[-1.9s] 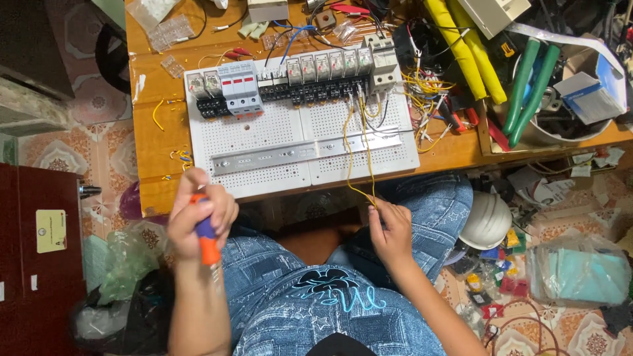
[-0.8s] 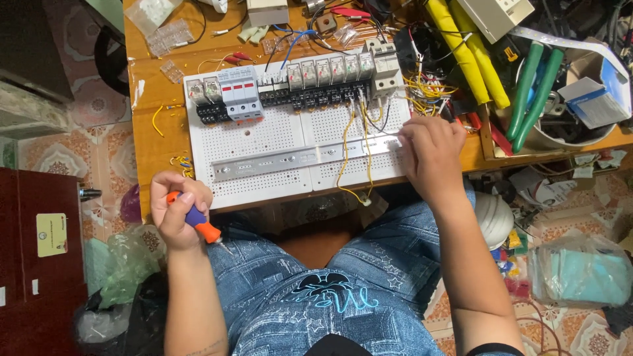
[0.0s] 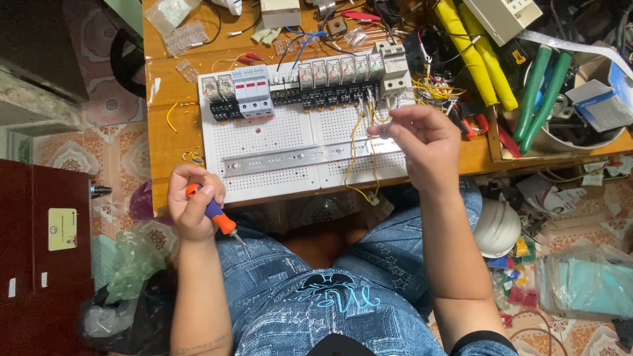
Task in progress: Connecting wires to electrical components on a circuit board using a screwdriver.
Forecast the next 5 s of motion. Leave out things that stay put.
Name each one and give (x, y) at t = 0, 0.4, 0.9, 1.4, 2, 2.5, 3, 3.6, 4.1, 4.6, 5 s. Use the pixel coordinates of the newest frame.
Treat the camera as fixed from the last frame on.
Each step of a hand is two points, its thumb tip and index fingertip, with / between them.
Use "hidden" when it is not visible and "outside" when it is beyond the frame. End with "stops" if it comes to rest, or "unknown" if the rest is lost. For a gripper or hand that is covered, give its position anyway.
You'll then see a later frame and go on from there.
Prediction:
orange and blue screwdriver: (221, 219) (221, 220) (221, 220) (224, 219) (226, 219) (228, 218) (238, 217) stops
short black wire with white ferrules: (382, 125) (380, 118) (379, 109) (376, 109) (370, 116) (372, 117) (364, 118) (364, 118) (366, 117) (362, 117) (369, 114)
left hand: (210, 185)/(201, 172) (212, 186)/(203, 173) (213, 186)/(205, 174) (216, 185)/(209, 174) (220, 186)/(213, 175) (222, 187)/(215, 176) (236, 187)/(232, 177) stops
right hand: (387, 131)/(391, 118) (391, 105)/(397, 89) (384, 103)/(385, 97) (371, 100)/(370, 105) (363, 106)/(364, 114) (365, 104)/(365, 113) (361, 111)/(363, 120) (361, 110)/(363, 121) (363, 110)/(363, 120) (360, 112)/(361, 118) (366, 110)/(366, 106)

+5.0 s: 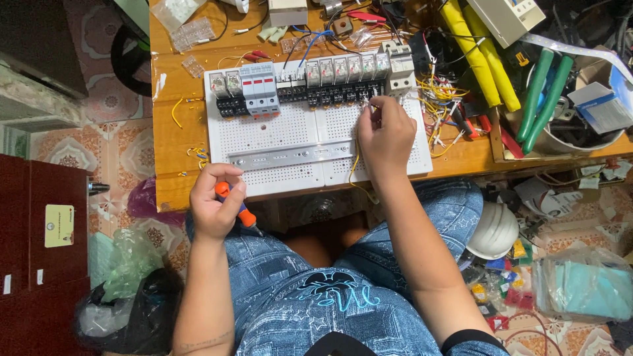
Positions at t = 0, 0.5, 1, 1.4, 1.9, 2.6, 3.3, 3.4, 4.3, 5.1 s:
orange and blue screwdriver: (243, 215) (245, 215) (244, 214) (243, 212) (245, 212) (255, 213) (253, 215) (254, 211) (358, 73) hidden
short black wire with white ferrules: (374, 113) (374, 116) (367, 115) (369, 114) (363, 113) (360, 109) stops
left hand: (241, 184)/(239, 174) (243, 183)/(241, 174) (245, 183)/(242, 174) (243, 183)/(242, 173) (243, 179)/(243, 171) (253, 183)/(253, 176) (251, 183)/(252, 176) (247, 179)/(249, 173) (379, 37)/(376, 30) (380, 50)/(390, 16)

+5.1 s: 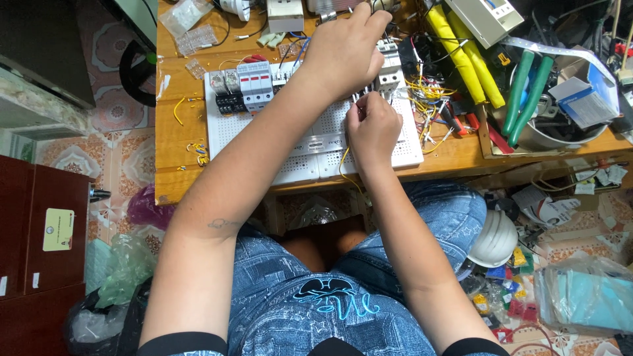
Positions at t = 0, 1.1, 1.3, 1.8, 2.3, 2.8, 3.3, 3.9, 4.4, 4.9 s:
left hand: (374, 50)/(383, 19) (385, 49)/(381, 1) (370, 48)/(378, 3) (382, 45)/(365, 39) (394, 47)/(377, 26) (386, 40)/(368, 24) (387, 35)/(365, 29) (375, 45)/(365, 28) (369, 51)/(370, 23) (361, 65)/(381, 39)

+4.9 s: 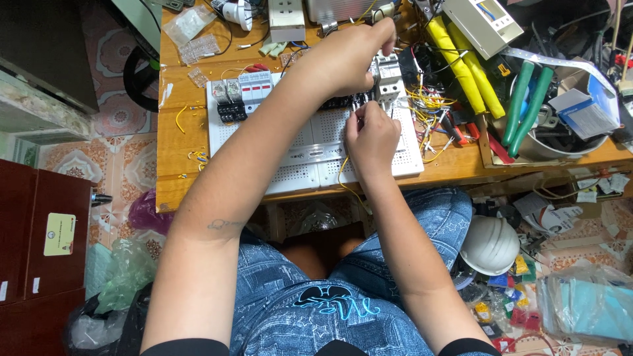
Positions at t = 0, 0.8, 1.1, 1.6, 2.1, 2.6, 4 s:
orange and blue screwdriver: hidden (254, 137) (301, 168) (306, 232) (179, 177) (208, 159) (206, 164)
short black wire with white ferrules: (357, 111) (364, 118) (364, 120) stops
left hand: (362, 76)/(382, 52) (239, 145)/(245, 137) (291, 177)/(293, 161) (310, 236)/(318, 217) (183, 182)/(176, 164) (208, 162)/(203, 145) (205, 165)/(198, 148)
right hand: (357, 116)/(358, 120) (360, 113)/(363, 106) (341, 135)/(341, 112) (321, 218)/(320, 211) (402, 179)/(423, 166) (395, 174)/(415, 158) (347, 310)/(307, 269)

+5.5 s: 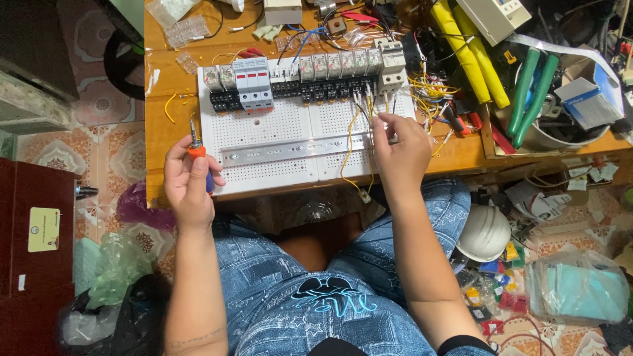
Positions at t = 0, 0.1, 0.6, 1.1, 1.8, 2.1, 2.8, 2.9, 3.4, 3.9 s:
orange and blue screwdriver: (198, 155) (199, 155) (199, 155) (186, 162) (191, 160) (191, 159) (193, 160) (194, 161) (208, 159) (329, 84)
short jumper wire with white ferrules: hidden hidden hidden (460, 118) (470, 81) (375, 89) (371, 101) stops
left hand: (199, 158)/(190, 140) (199, 157)/(191, 139) (199, 159)/(190, 140) (197, 163)/(168, 151) (202, 162)/(174, 151) (203, 162)/(176, 151) (205, 163)/(178, 151) (205, 163)/(179, 152) (221, 159)/(200, 144) (327, 93)/(330, 80)
right hand: (376, 121)/(378, 119) (370, 122)/(373, 125) (388, 132)/(381, 118) (454, 124)/(457, 127) (469, 83)/(474, 75) (385, 90)/(381, 86) (370, 95)/(369, 101) stops

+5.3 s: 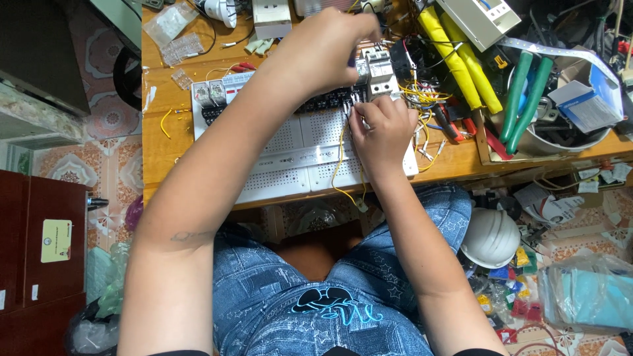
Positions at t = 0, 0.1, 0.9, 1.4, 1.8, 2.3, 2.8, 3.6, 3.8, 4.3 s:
left hand: (348, 73)/(371, 42) (360, 67)/(386, 39) (376, 50)/(380, 22) (379, 48)/(370, 44) (376, 44)/(370, 32) (378, 48)/(367, 31) (376, 48)/(380, 22) (377, 66)/(397, 27) (361, 44)/(380, 29) (368, 52)/(394, 12)

